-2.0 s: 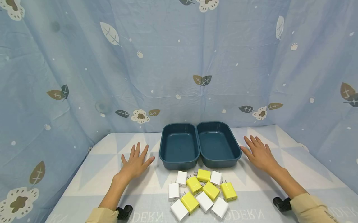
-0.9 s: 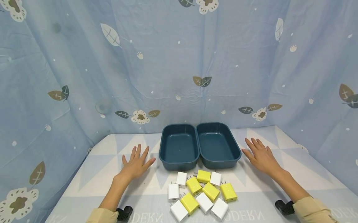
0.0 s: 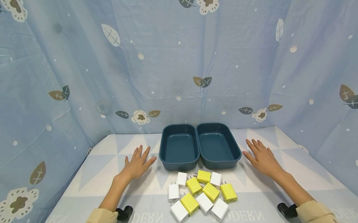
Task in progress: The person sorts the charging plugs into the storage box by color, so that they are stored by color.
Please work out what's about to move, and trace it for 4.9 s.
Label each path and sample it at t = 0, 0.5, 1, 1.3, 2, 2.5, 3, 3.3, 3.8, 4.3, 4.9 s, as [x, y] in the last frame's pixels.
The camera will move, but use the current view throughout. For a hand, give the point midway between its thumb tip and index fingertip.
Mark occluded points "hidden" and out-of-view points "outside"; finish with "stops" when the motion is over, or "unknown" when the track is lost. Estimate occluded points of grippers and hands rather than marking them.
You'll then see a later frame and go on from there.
right hand: [244, 147] [245, 147] [245, 148] [244, 150] [242, 153] [239, 158] [233, 168] [228, 174] [224, 183] [222, 193] [220, 205]

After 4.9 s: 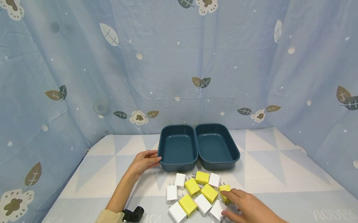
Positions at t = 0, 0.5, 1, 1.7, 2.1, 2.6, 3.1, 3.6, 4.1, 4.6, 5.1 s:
white charging plug: [218, 210] [218, 210] [218, 210] [219, 210] [221, 212] [222, 212] [219, 207] [218, 198] [217, 188] [214, 176] [203, 167]
right hand: [219, 206] [218, 212] [216, 213] [215, 214] [219, 218] [220, 217] [216, 210] [216, 199] [215, 191] [213, 180] [203, 171]

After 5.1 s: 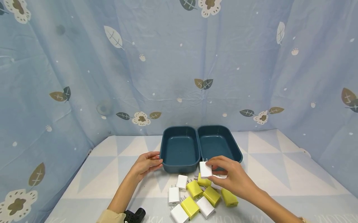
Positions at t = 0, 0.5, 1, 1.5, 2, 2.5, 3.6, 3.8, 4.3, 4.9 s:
white charging plug: [206, 169] [195, 164] [188, 159] [183, 156] [177, 155] [173, 156] [170, 161] stops
right hand: [205, 173] [195, 167] [187, 161] [182, 157] [176, 156] [172, 156] [169, 160] [171, 158] [178, 157] [188, 167]

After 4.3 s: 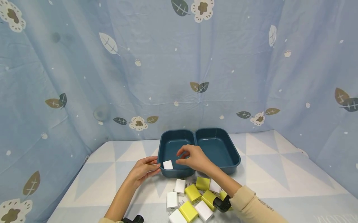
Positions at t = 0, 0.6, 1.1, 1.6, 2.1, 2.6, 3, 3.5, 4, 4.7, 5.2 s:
white charging plug: [204, 211] [204, 211] [204, 211] [204, 211] [204, 211] [204, 211] [203, 211] [203, 212] [204, 211] [205, 204] [206, 191]
right hand: [175, 160] [184, 171] [192, 187] [197, 204] [199, 215] [199, 215] [200, 213] [200, 214] [199, 215] [201, 208] [202, 194]

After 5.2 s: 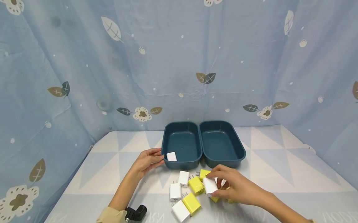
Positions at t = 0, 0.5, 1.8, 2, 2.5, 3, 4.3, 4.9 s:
white charging plug: [210, 185] [209, 175] [197, 155] [192, 151] [183, 151] [182, 154] stops
right hand: [207, 188] [206, 176] [194, 157] [190, 154] [180, 152] [179, 155] [182, 163] [181, 199]

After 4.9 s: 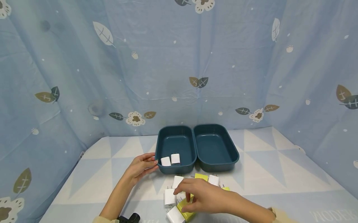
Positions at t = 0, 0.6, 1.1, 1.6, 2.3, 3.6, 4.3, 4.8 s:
white charging plug: [176, 216] [176, 216] [176, 216] [175, 218] [175, 218] [180, 215] [190, 192] [193, 177]
right hand: [176, 204] outside outside [171, 222] outside [177, 218] [188, 196] [192, 180]

